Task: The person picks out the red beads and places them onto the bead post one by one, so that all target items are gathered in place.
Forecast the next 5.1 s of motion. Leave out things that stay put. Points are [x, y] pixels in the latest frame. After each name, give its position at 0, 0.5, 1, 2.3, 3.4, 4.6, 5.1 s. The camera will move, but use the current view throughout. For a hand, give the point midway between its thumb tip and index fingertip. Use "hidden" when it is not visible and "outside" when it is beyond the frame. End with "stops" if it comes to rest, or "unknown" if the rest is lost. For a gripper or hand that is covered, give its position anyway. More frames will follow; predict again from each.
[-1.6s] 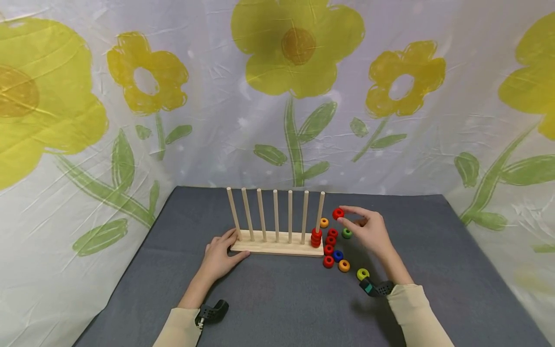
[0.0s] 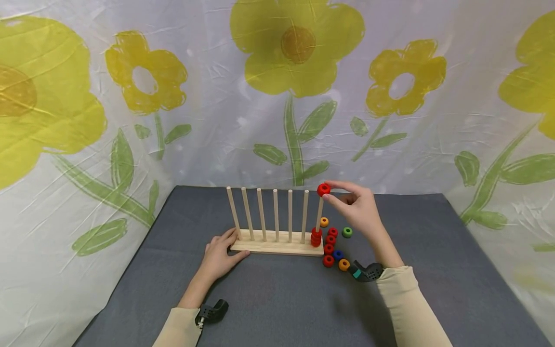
red bead: [324, 190] [323, 192] [323, 194] [317, 229] stops
right hand: [318, 190] [316, 192] [315, 194] [315, 197] [342, 226] [326, 232] [325, 233]

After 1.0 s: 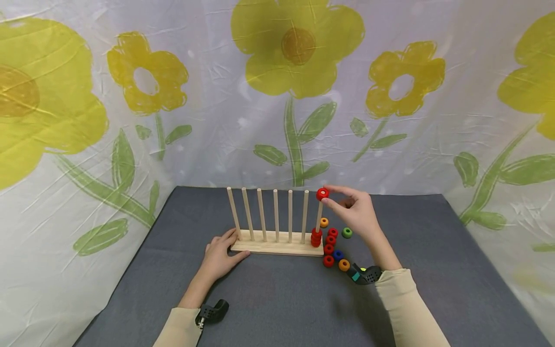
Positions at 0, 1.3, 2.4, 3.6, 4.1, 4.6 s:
red bead: [323, 195] [317, 229] stops
right hand: [315, 194] [315, 198] [342, 226] [326, 232] stops

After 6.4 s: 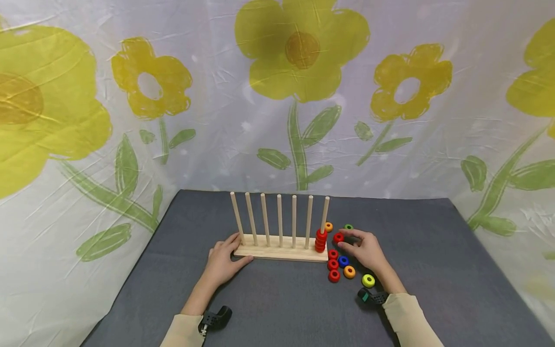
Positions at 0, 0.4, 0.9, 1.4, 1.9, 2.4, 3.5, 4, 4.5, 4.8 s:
red bead: [338, 237] [340, 233] [340, 228] [340, 219] [339, 207] [336, 199] [329, 194] [327, 200] stops
right hand: [330, 236] [331, 233] [330, 228] [332, 219] [330, 207] [328, 200] [322, 196] [320, 201] stops

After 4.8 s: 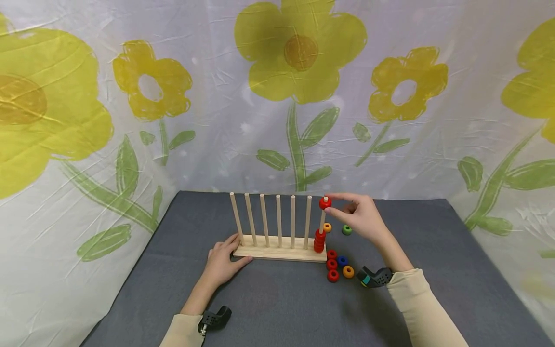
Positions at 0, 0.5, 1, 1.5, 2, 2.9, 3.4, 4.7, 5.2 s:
red bead: [325, 202] [325, 202] [321, 229] stops
right hand: [318, 203] [318, 204] [317, 205] [324, 208] [335, 225] [330, 248] [328, 252] [324, 254] [324, 254]

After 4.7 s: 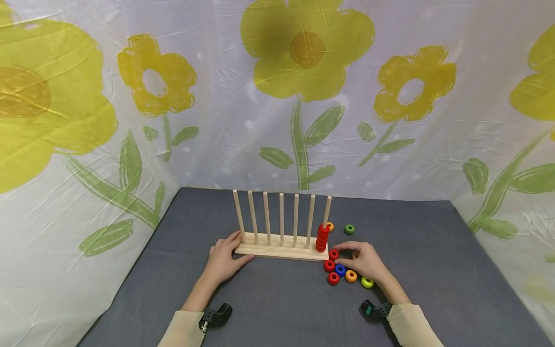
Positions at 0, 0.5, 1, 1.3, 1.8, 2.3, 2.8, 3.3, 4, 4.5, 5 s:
red bead: [334, 254] [334, 254] [335, 250] [340, 246] [341, 234] [340, 223] [337, 218] [339, 209] [339, 203] [339, 197] [338, 193]
right hand: [326, 254] [326, 254] [327, 251] [331, 246] [332, 235] [331, 224] [329, 218] [330, 211] [331, 204] [331, 198] [330, 194]

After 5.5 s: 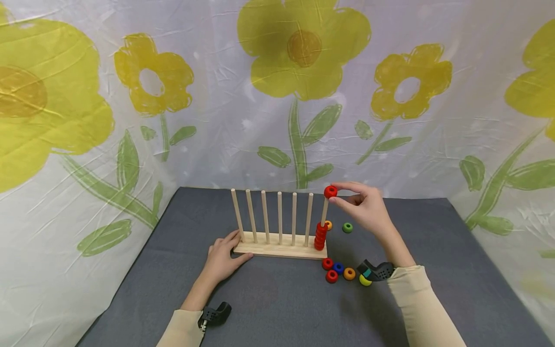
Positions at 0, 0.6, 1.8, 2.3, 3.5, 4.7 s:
red bead: [330, 192] [328, 194] [327, 198] [328, 198] [322, 223] [322, 223]
right hand: [323, 193] [320, 196] [320, 199] [320, 200] [322, 203] [344, 243]

